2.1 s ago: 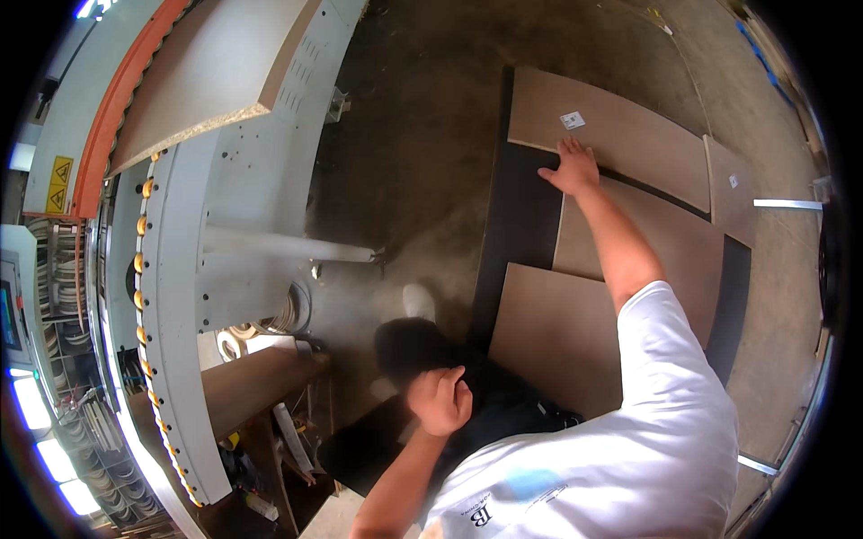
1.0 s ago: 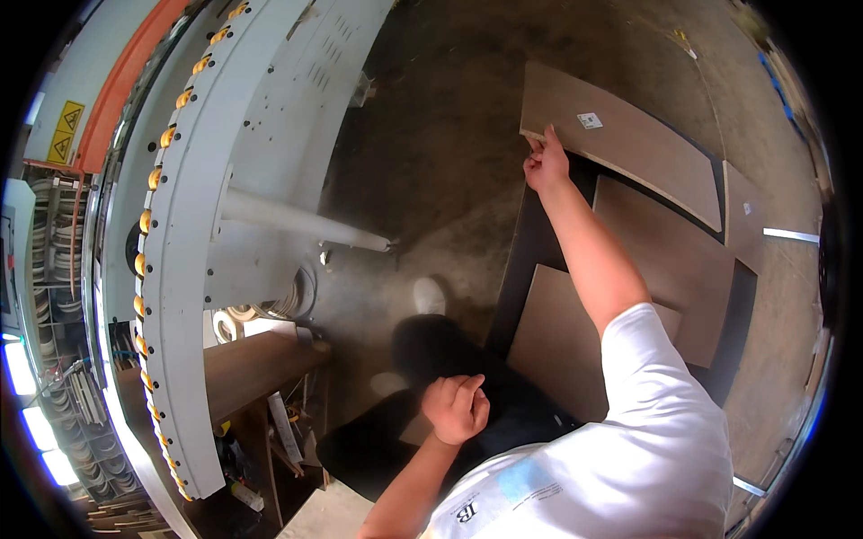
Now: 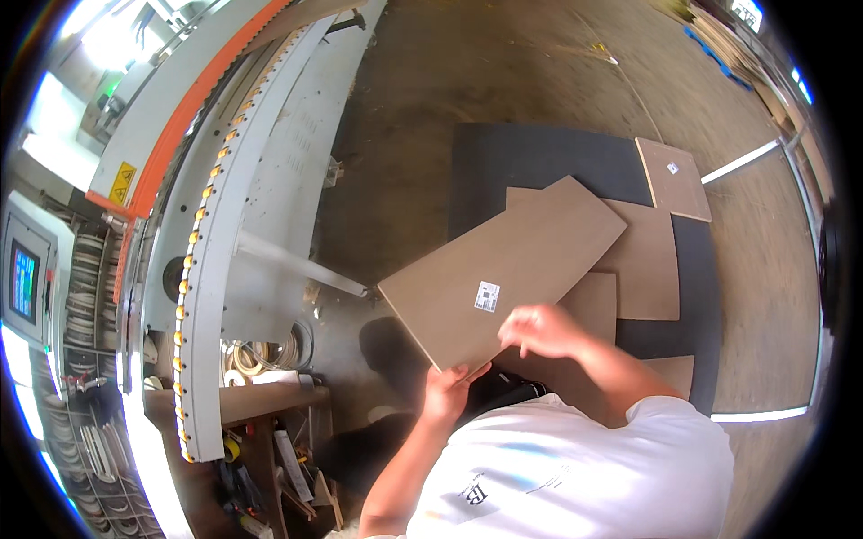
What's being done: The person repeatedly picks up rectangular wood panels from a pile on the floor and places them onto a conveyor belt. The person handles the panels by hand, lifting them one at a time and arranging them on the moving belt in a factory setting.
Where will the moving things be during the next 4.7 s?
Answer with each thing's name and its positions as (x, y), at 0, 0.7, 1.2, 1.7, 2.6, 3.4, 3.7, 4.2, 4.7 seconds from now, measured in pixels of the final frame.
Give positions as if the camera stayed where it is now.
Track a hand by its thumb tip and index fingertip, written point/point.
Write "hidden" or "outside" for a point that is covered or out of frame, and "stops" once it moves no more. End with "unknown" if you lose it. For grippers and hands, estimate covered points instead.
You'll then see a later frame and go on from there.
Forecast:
long brown wood panel with label: (503, 275) (412, 341) (291, 317) (226, 344) (220, 256) (288, 112) stops
small brown wood panel with label and holes: (673, 178) (673, 178) (673, 178) (673, 178) (673, 178) (673, 178) (673, 178) (672, 178) (654, 172)
left hand: (463, 364)/(468, 341) (294, 474)/(310, 449) (233, 401)/(231, 366) (248, 409)/(222, 402) (232, 308)/(209, 298) (432, 345)/(428, 332) (443, 347)/(444, 339) (447, 342)/(448, 334) (453, 340)/(455, 332)
right hand: (506, 333)/(506, 337) (576, 265)/(567, 269) (457, 307)/(461, 291) (319, 404)/(319, 388) (295, 283)/(296, 295) (549, 266)/(554, 262) (618, 230)/(634, 223) (634, 230)/(663, 203) (604, 203)/(624, 182)

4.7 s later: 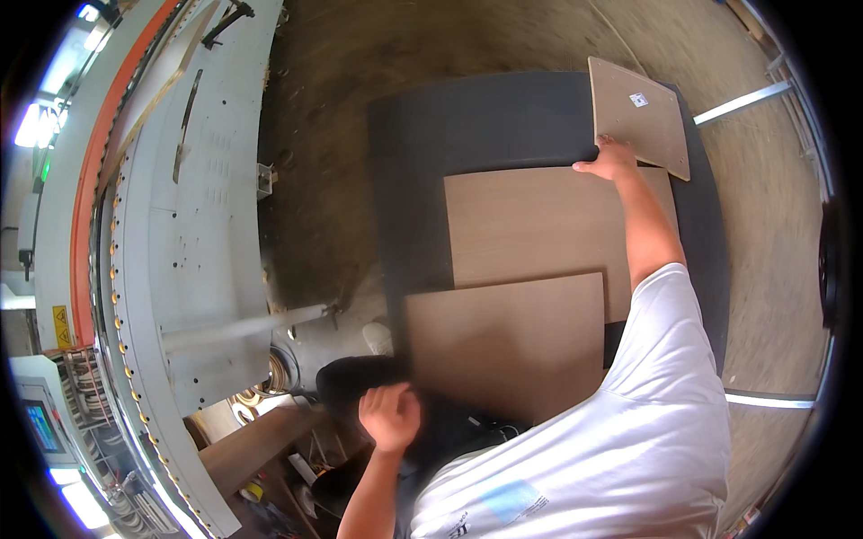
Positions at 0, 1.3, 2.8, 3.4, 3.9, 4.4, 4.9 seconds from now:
small brown wood panel with label and holes: (639, 117) (411, 135) (428, 122) (315, 439) (308, 476) (180, 526) (162, 506)
left hand: (406, 395)/(405, 388) (408, 407)/(402, 402) (407, 410)/(402, 406) (365, 440)/(345, 430) (365, 508)/(365, 491) (222, 524)/(220, 508) (205, 519)/(204, 502)
right hand: (578, 169)/(602, 135) (400, 205)/(391, 181) (371, 95)/(387, 60) (277, 484)/(241, 411) (242, 394)/(229, 367) (387, 378)/(381, 364) (395, 423)/(389, 411)

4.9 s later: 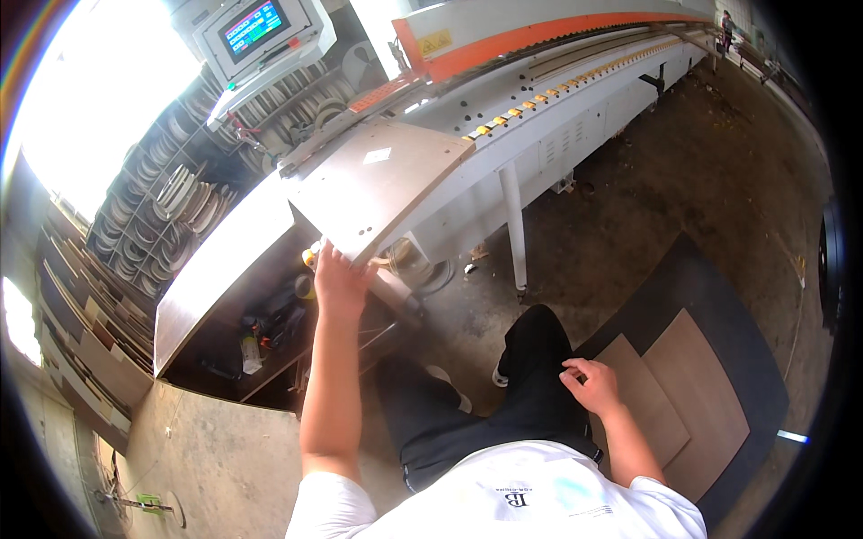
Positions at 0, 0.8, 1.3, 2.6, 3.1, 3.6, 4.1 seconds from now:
small brown wood panel with label and holes: (378, 182) (375, 155) (393, 137) hidden hidden hidden hidden
left hand: (329, 242)/(341, 238) (366, 213)/(358, 191) (370, 179)/(370, 171) (424, 138)/(415, 137) (450, 275)/(465, 253) (427, 387)/(437, 380) (429, 365)/(440, 362)
right hand: (565, 377)/(568, 367) (518, 378)/(521, 374) (517, 377)/(519, 373) (602, 525)/outside (608, 445)/(630, 438) (599, 439)/(624, 430) (597, 447)/(623, 433)

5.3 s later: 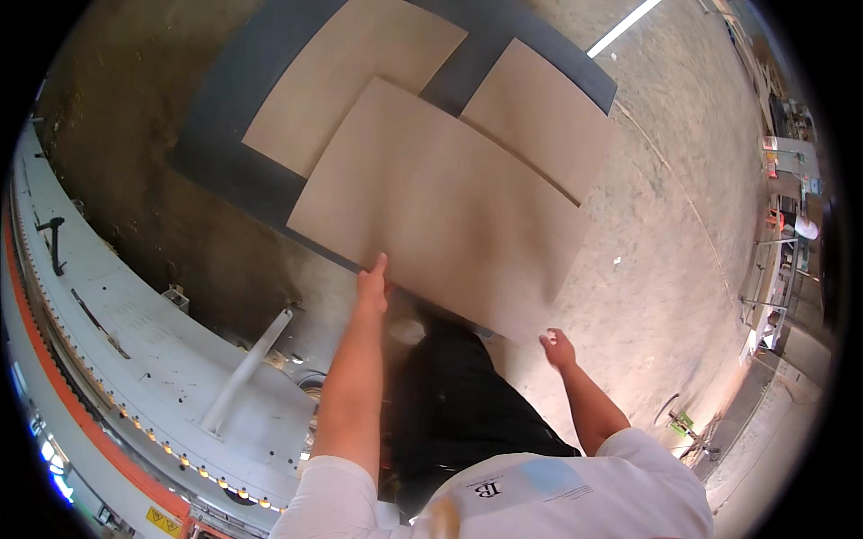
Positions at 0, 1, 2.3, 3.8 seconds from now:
large wide brown wood panel: (438, 209) (352, 379) (294, 481) (133, 386)
left hand: (383, 253)/(383, 262) (398, 461)/(407, 446) outside/(366, 532) outside
right hand: (540, 338)/(549, 330) (585, 256)/(571, 268) (413, 412)/(418, 377) (502, 367)/(506, 352)

